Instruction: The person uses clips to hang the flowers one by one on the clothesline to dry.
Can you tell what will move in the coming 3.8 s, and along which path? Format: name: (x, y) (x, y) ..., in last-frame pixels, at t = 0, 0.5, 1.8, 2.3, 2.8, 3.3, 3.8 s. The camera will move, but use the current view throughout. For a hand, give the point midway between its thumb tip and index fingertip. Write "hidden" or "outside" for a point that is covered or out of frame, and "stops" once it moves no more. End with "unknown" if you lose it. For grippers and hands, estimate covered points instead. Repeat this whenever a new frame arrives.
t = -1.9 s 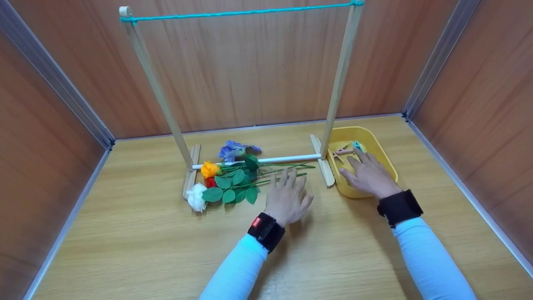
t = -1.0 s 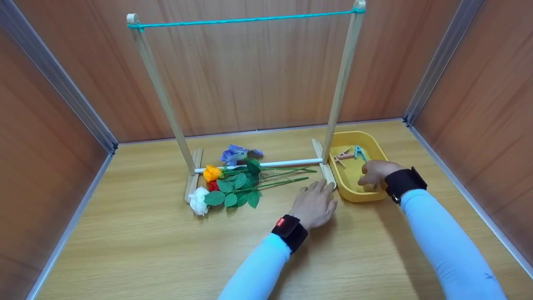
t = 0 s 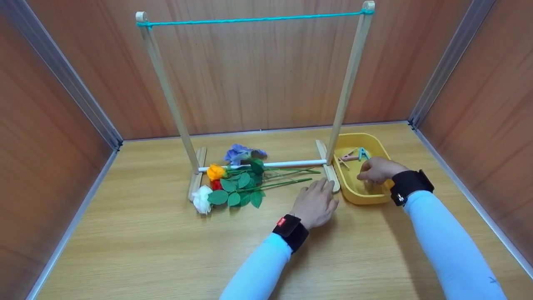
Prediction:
pale lavender clothespin: hidden (351, 164) (300, 194) (299, 191) (304, 186) (306, 182) (308, 179)
left hand: (332, 190) (321, 186) (299, 189) (297, 192) (294, 189) stops
right hand: (355, 179) (340, 169) (298, 195) (299, 189) (299, 187) (303, 184) (305, 180)

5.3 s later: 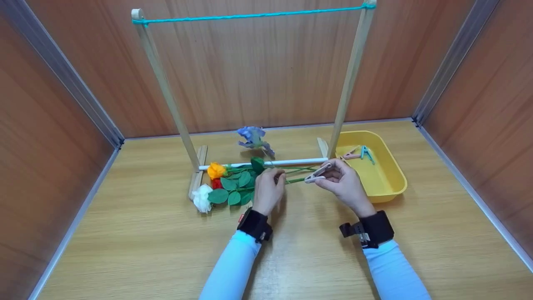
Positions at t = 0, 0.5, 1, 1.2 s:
blue iris flower: (255, 140) (279, 138) (304, 153) (313, 167)
left hand: (281, 173) (277, 184) (273, 192) (271, 196)

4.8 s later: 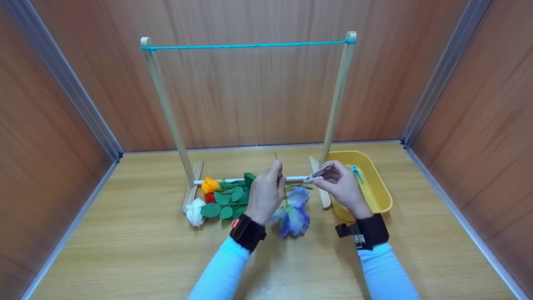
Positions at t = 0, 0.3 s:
pale lavender clothespin: (317, 174) (319, 163)
left hand: (279, 176) (284, 165)
right hand: (313, 176) (316, 164)

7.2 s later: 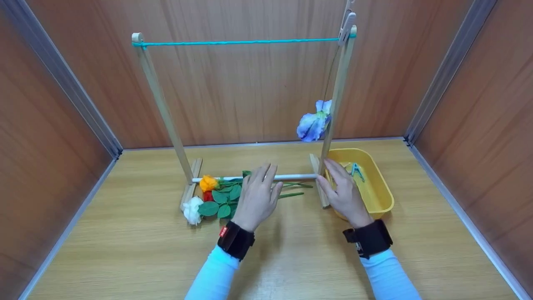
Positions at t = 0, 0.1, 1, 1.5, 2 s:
left hand: (275, 173) (275, 175) (307, 190) (323, 194) (328, 193)
right hand: (318, 168) (318, 170) (338, 173) (339, 175) (335, 183)

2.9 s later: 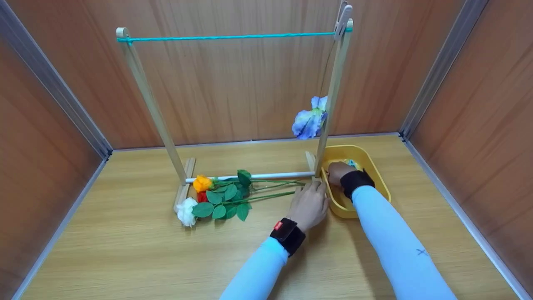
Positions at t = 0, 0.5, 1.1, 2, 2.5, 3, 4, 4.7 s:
cream clothespin: (327, 173) (330, 175) (328, 174) (300, 198) (295, 194) (301, 195) (311, 187) (314, 186)
left hand: (323, 190) (320, 189) (305, 189) (294, 199) (291, 196) (292, 202) (275, 198) (255, 201)
right hand: (330, 182) (335, 178) (334, 177) (305, 198) (304, 192) (302, 193) (308, 188) (311, 188)

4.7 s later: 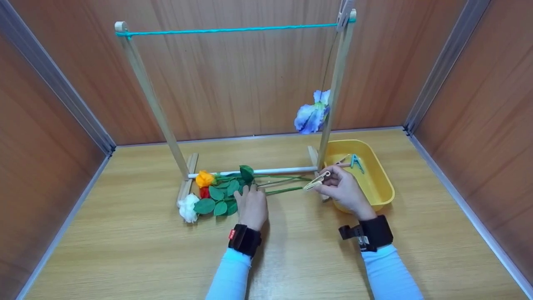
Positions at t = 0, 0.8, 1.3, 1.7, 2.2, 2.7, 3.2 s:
white rose with leafy stem: (211, 206) (215, 215) (221, 219) (221, 212) stops
cream clothespin: (316, 181) (317, 181) (318, 181) (319, 181) (320, 179) (322, 177) (323, 172)
left hand: (257, 197) (261, 199) (267, 205) (268, 204) (269, 202) (267, 196) (269, 184)
right hand: (314, 183) (314, 183) (315, 182) (315, 182) (317, 181) (319, 178) (321, 171)

